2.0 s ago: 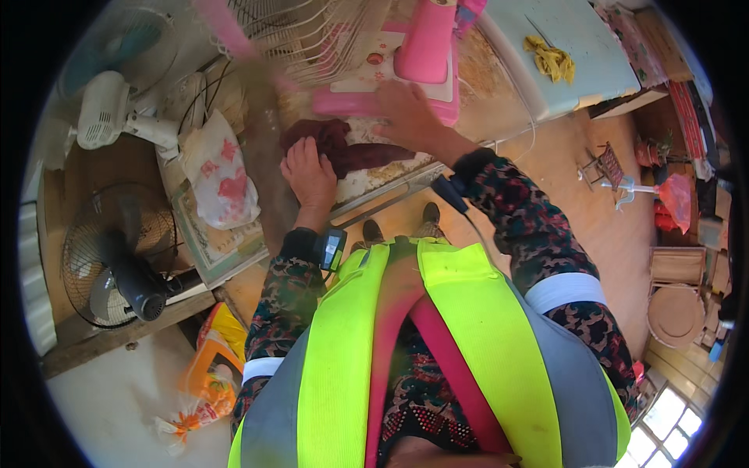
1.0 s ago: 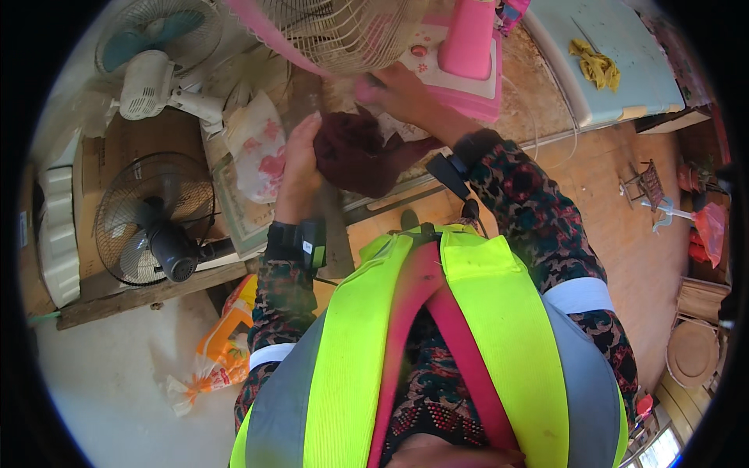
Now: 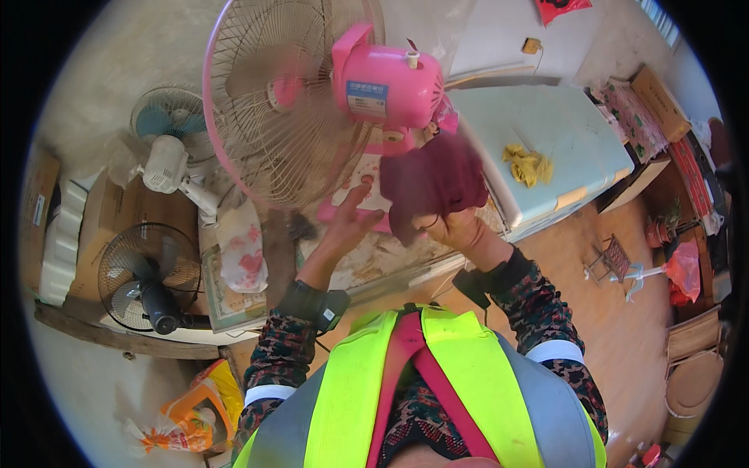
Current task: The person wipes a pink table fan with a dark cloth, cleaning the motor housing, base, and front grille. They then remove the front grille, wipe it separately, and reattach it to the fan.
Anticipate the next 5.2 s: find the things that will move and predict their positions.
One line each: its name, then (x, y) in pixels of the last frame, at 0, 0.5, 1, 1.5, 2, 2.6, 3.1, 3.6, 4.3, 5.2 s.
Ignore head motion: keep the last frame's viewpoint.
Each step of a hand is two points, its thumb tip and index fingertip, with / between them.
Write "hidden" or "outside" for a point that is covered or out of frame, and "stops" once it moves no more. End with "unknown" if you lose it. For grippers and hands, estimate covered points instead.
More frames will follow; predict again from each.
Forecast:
dark maroon cloth: (431, 181) (421, 93) (423, 114) (465, 98) (433, 119) (401, 214) (330, 181) (382, 57) (351, 107) (464, 146)
pink table fan: (351, 117) (349, 108) (342, 113) (344, 115) (348, 115) (347, 111) (347, 111) (360, 96) (361, 101) (383, 85)
left hand: (381, 211)/(371, 185) (405, 158)/(380, 128) (400, 153)/(383, 124) (383, 151)/(355, 125) (402, 151)/(371, 128) (386, 200)/(420, 195) (329, 198)/(304, 176) (379, 82)/(388, 35) (386, 138)/(357, 108) (478, 160)/(440, 133)
right hand: (410, 212)/(409, 185) (392, 71)/(406, 51) (406, 52)/(405, 55) (493, 66)/(463, 56) (404, 134)/(409, 121) (390, 228)/(393, 206) (460, 133)/(466, 89) (399, 111)/(399, 42) (422, 110)/(394, 48) (478, 195)/(469, 126)

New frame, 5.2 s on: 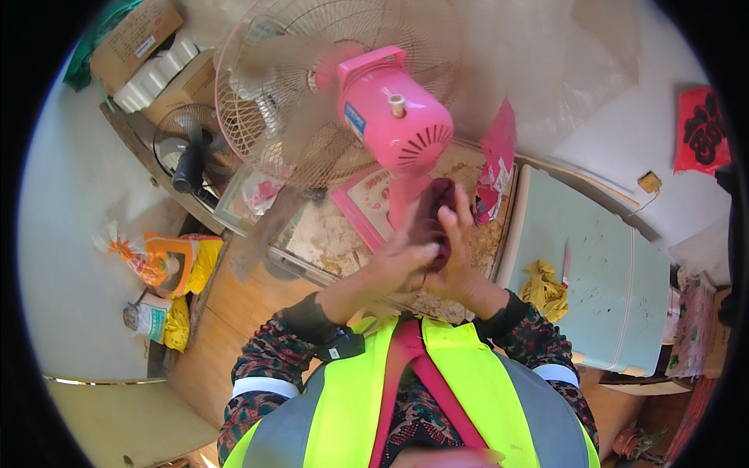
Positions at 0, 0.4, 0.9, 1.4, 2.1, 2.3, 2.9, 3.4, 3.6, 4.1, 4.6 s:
dark maroon cloth: (432, 222) (500, 143) (442, 108) (451, 178) (421, 102) (452, 95) (437, 187) (422, 241) (447, 177) (419, 190) (427, 212)
pink table fan: (363, 129) (363, 129) (368, 113) (374, 109) (361, 112) (365, 110) (375, 115) (376, 127) (376, 125) (373, 134) (389, 167)
left hand: (430, 245)/(431, 196) (442, 274)/(449, 190) (424, 140)/(395, 99) (419, 140)/(395, 104) (422, 151)/(403, 107) (428, 142)/(405, 98) (422, 139)/(400, 101) (405, 133)/(381, 100) (397, 132)/(381, 94) (407, 127)/(386, 94) (422, 129)/(394, 92)
right hand: (407, 275)/(444, 207) (507, 113)/(527, 89) (409, 78)/(404, 73) (440, 123)/(420, 127) (369, 77)/(365, 56) (410, 48)/(410, 44) (441, 140)/(427, 130) (422, 207)/(419, 187) (458, 163)/(458, 146) (404, 199)/(427, 166) (424, 186)/(418, 179)

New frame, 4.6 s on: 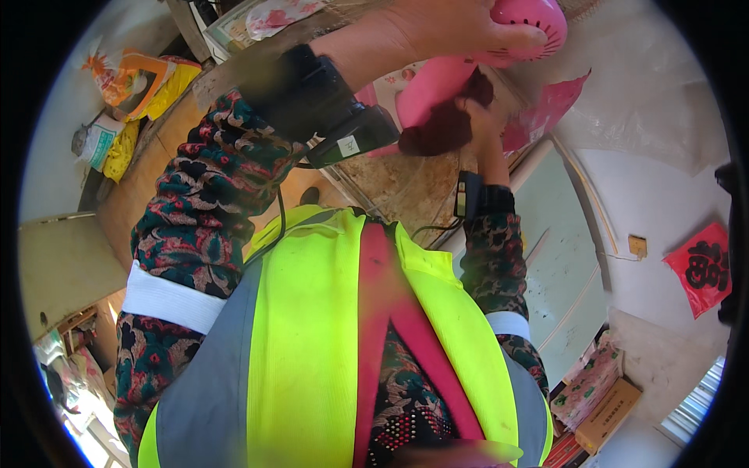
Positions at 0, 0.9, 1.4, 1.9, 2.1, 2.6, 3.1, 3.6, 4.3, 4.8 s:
dark maroon cloth: (445, 123) (439, 112) (476, 138) (495, 149) (468, 175) (467, 182) (475, 226) (517, 192) (549, 158) (497, 152)
pink table fan: (456, 47) (478, 53) (545, 86) (574, 123) (578, 125) (593, 128) (571, 147) (571, 147) (576, 149) (566, 171)
left hand: (532, 38)/outside (546, 56)/outside (618, 125)/(611, 85) (645, 192)/(649, 166) (629, 180)/(637, 170) (636, 196)/(643, 192) (581, 236)/(621, 227) (507, 180)/(518, 171) (535, 183)/(533, 154) (483, 178)/(479, 158)
right hand: (459, 96)/(456, 86) (428, 124)/(453, 96) (484, 139)/(484, 112) (493, 160)/(504, 136) (478, 168)/(486, 146) (516, 169)/(544, 135) (503, 223)/(526, 211) (560, 237)/(583, 221) (561, 185)/(577, 165) (594, 188)/(586, 157)

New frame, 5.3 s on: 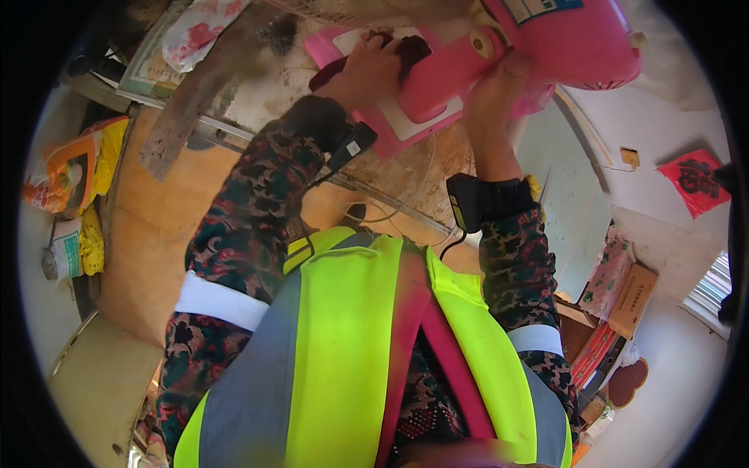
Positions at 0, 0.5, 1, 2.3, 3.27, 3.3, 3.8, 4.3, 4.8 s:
dark maroon cloth: (392, 58) (375, 106) (387, 155) (451, 123) (431, 50) (429, 50) (443, 120) (431, 124) (442, 128)
pink table fan: (480, 35) (467, 45) (469, 69) (433, 33) outside outside outside outside outside
left hand: (392, 76)/(389, 67) (382, 138)/(379, 120) (373, 183)/(393, 166) (460, 74)/(445, 45) (436, 70)/(428, 38) (437, 70)/(429, 37) (466, 80)/(446, 48) (448, 71)/(430, 47) (459, 79)/(442, 51)
right hand: (518, 51)/(499, 27) (476, 47)/(489, 38) (476, 80)/(496, 47) (446, 116)/(453, 102) (412, 59)/(402, 44) (415, 62)/(404, 48) (426, 144)/(429, 124) (456, 106)/(461, 102) (464, 114)/(467, 111)

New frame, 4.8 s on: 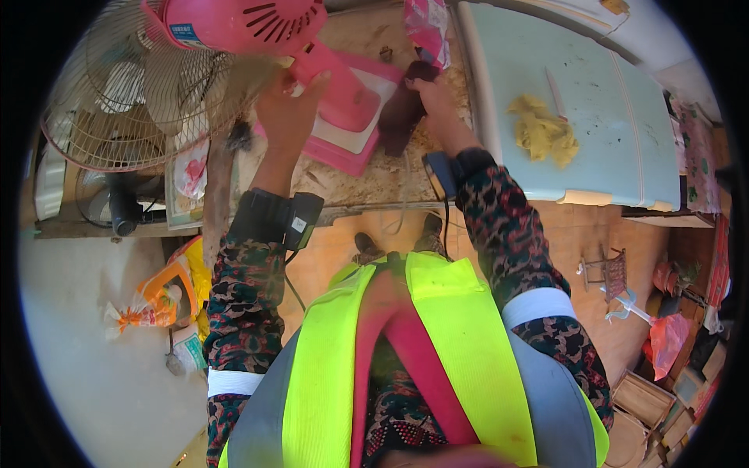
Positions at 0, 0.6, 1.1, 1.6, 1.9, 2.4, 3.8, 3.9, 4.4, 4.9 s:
dark maroon cloth: (404, 108) (394, 116) (370, 141) (375, 145) (377, 185) (365, 192) (346, 178) (359, 186) (333, 175) (312, 157)
pink table fan: (246, 61) (241, 62) (243, 66) (253, 69) (292, 86) (289, 105) (308, 27) stops
left hand: (332, 75)/(305, 68) (324, 77)/(301, 74) (319, 80)/(302, 75) (329, 75)/(308, 70) (338, 74)/(313, 69) (342, 72)/(314, 60) (314, 255)/(313, 247) (311, 255)/(310, 247) (318, 245)/(317, 237) (294, 236)/(294, 229)
right hand: (409, 82)/(416, 76) (391, 92)/(405, 85) (356, 155)/(374, 135) (358, 158)/(379, 134) (372, 180)/(380, 163) (348, 188)/(370, 171) (338, 172)/(328, 140) (360, 188)/(346, 148) (319, 172)/(320, 128) (293, 152)/(296, 114)

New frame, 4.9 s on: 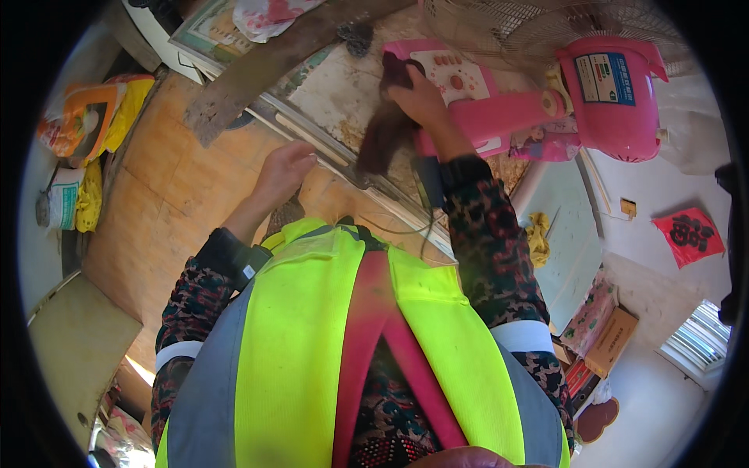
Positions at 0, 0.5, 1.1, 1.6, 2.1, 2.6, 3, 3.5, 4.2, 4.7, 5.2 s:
dark maroon cloth: (390, 111) (394, 106) (391, 89) (396, 97) (385, 127) (364, 112) (392, 66) (396, 90) (397, 50) (400, 58) (400, 65)
left hand: (312, 160)/(312, 152) (313, 132)/(313, 126) (335, 110)/(337, 105) (326, 102)/(328, 102) (343, 107)/(344, 103) (369, 97)/(373, 96) (394, 54)/(378, 47) (393, 84)/(385, 77) (396, 42)/(384, 43) (402, 53)/(392, 49) (403, 63)/(397, 60)
right hand: (388, 94)/(410, 67) (390, 94)/(411, 70) (388, 72)/(405, 52) (395, 87)/(408, 65) (390, 139)/(395, 121) (407, 125)/(437, 106) (411, 127)/(421, 97) (424, 121)/(429, 91) (424, 127)/(429, 93) stops

